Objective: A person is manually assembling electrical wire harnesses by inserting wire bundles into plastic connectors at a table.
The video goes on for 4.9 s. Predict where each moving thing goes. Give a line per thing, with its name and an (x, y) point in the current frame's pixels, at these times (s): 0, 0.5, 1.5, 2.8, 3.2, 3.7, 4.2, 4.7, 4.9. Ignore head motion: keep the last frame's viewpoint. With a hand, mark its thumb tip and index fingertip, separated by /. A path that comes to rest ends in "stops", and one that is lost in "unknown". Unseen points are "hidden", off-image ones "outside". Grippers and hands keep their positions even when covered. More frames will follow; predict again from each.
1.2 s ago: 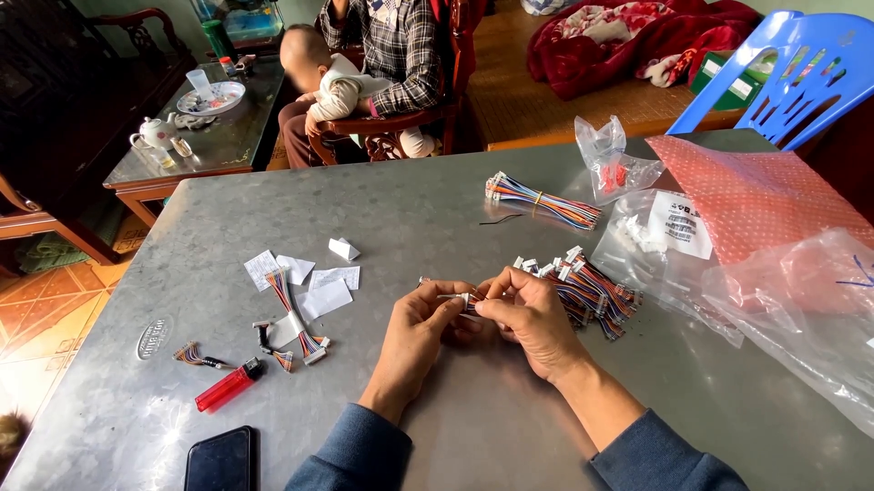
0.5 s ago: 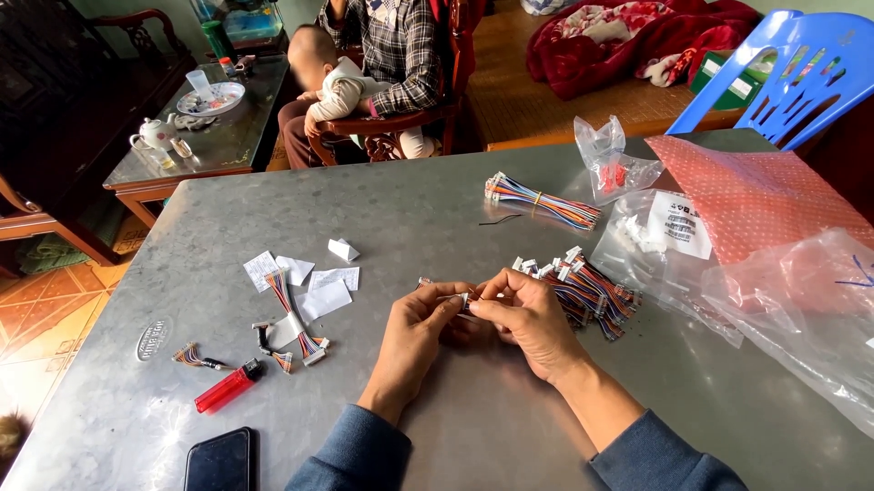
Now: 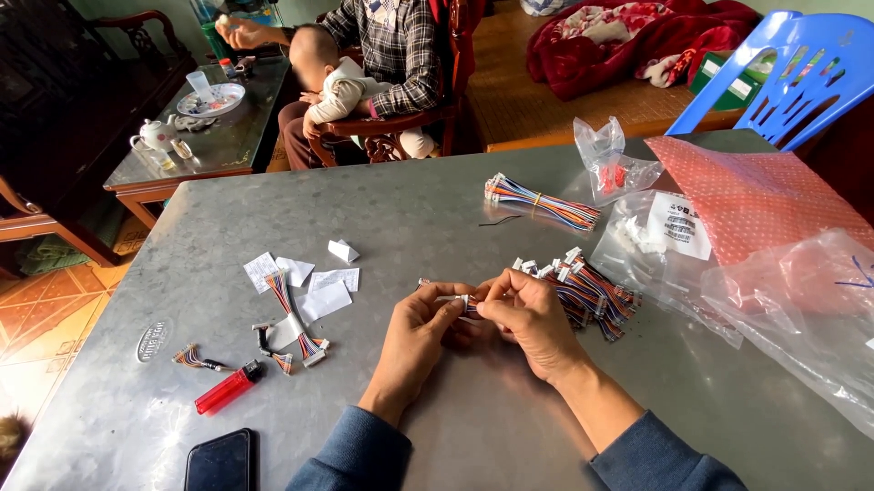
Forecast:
short multicolored wire harness: (457, 300) (457, 301) (429, 297) (460, 277) (494, 281) (496, 281) (495, 285) (473, 297) (473, 296)
left hand: (462, 302)/(474, 291) (461, 301)/(479, 290) (422, 310)/(412, 313) (455, 295)/(457, 306) (449, 337)/(448, 303) (469, 325)/(445, 311) (462, 313)/(462, 312) (450, 291)/(456, 281) (450, 293)/(458, 281)
right hand: (477, 310)/(487, 310) (475, 315)/(482, 313) (463, 331)/(449, 309) (472, 288)/(475, 297) (491, 274)/(489, 279) (491, 287)/(491, 289) (484, 296)/(484, 294) (471, 299)/(474, 298) (466, 306)/(469, 303)

